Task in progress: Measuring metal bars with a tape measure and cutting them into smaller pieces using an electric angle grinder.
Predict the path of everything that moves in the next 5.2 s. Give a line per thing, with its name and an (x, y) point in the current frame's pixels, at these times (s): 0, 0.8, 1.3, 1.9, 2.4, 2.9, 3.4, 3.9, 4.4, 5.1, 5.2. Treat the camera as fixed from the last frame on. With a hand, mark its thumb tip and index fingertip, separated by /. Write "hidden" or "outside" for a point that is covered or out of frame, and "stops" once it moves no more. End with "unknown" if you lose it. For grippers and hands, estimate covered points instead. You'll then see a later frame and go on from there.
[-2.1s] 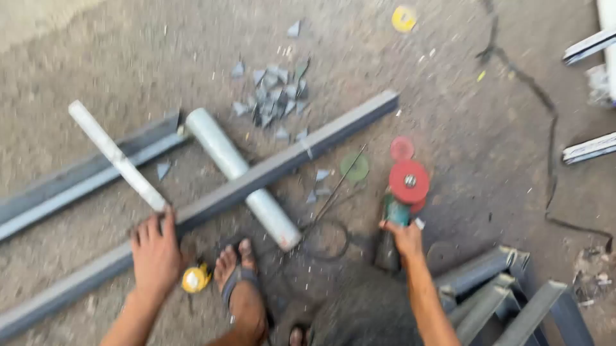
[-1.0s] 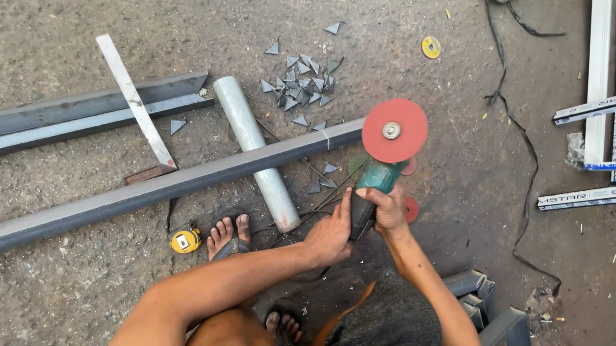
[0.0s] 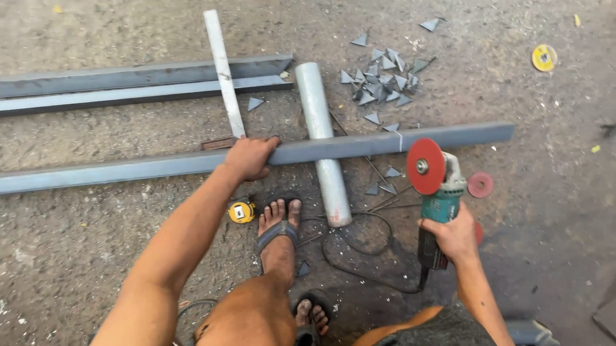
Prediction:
long grey steel angle bar: (255, 157) (283, 153) (281, 153) (280, 152) (278, 153) (276, 153) stops

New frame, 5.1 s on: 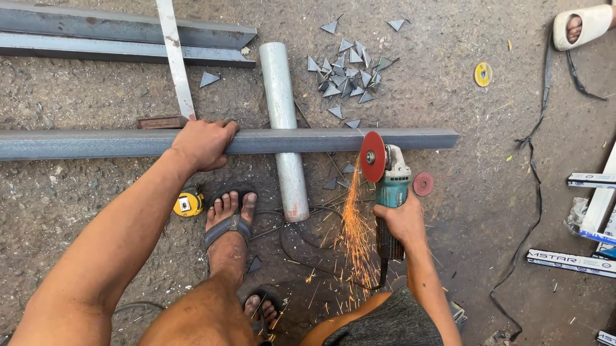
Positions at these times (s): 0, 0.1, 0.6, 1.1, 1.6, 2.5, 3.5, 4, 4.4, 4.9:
left hand: (219, 157)/(226, 135) (220, 157)/(226, 135) (220, 158)/(226, 135) (221, 159)/(227, 136) (220, 159)/(227, 136) (217, 157)/(226, 134) (221, 158)/(230, 130) (234, 156)/(245, 128) (234, 152)/(237, 133) (236, 152)/(238, 132)

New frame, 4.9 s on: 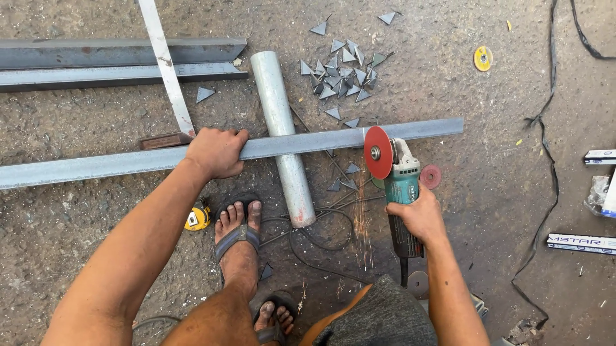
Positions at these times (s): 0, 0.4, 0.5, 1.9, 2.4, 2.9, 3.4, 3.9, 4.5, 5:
teal angle grinder with red disc: (401, 187) (403, 186) (403, 186) (404, 187) (406, 179) (408, 178) (409, 179) (411, 177) (408, 180) (407, 171)
right hand: (389, 210)/(399, 197) (385, 209)/(401, 194) (386, 210)/(401, 195) (389, 208)/(403, 190) (390, 202)/(404, 182) (390, 203)/(404, 185) (394, 207)/(404, 190) (396, 204)/(406, 186) (394, 211)/(404, 194) (393, 200)/(403, 182)

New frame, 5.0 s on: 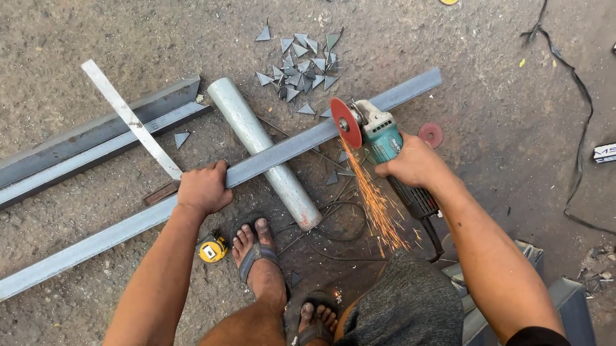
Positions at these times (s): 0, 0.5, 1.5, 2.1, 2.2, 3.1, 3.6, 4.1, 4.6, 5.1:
teal angle grinder with red disc: (385, 145) (387, 149) (382, 141) (383, 145) (385, 146) (383, 147) (390, 157) (402, 158) (394, 168) (393, 166)
left hand: (231, 191)/(221, 172) (231, 190)/(223, 172) (234, 191)/(223, 172) (234, 192)/(222, 173) (235, 192)/(222, 174) (232, 194)/(224, 175) (235, 190)/(225, 171) (237, 194)/(219, 180) (231, 197)/(219, 185) (231, 196)/(220, 185)
right hand: (378, 180)/(386, 157) (378, 186)/(389, 162) (374, 175)/(385, 152) (376, 180)/(386, 157) (376, 182)/(386, 159) (376, 182)/(385, 160) (376, 189)/(388, 165) (387, 187)/(402, 165) (384, 195)/(396, 175) (382, 195)/(394, 174)

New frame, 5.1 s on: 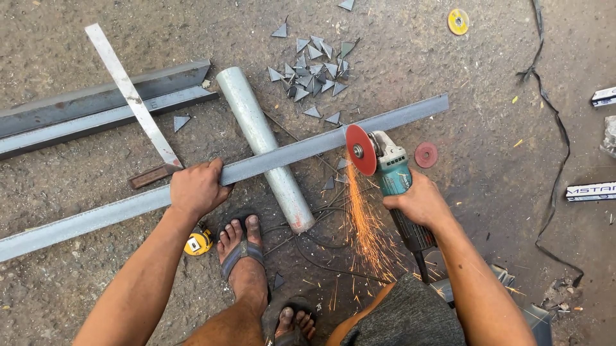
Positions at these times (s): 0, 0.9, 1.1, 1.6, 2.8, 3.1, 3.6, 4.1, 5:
teal angle grinder with red disc: (394, 179) (393, 176) (393, 175) (391, 170) (389, 163) (390, 168) (391, 168) (391, 170) (390, 174)
right hand: (380, 206)/(392, 187) (379, 204)/(390, 186) (379, 205)/(390, 185) (377, 201)/(388, 182) (373, 191)/(387, 168) (372, 198)/(386, 175) (372, 196)/(387, 172) (372, 198)/(387, 176) (374, 202)/(386, 180)

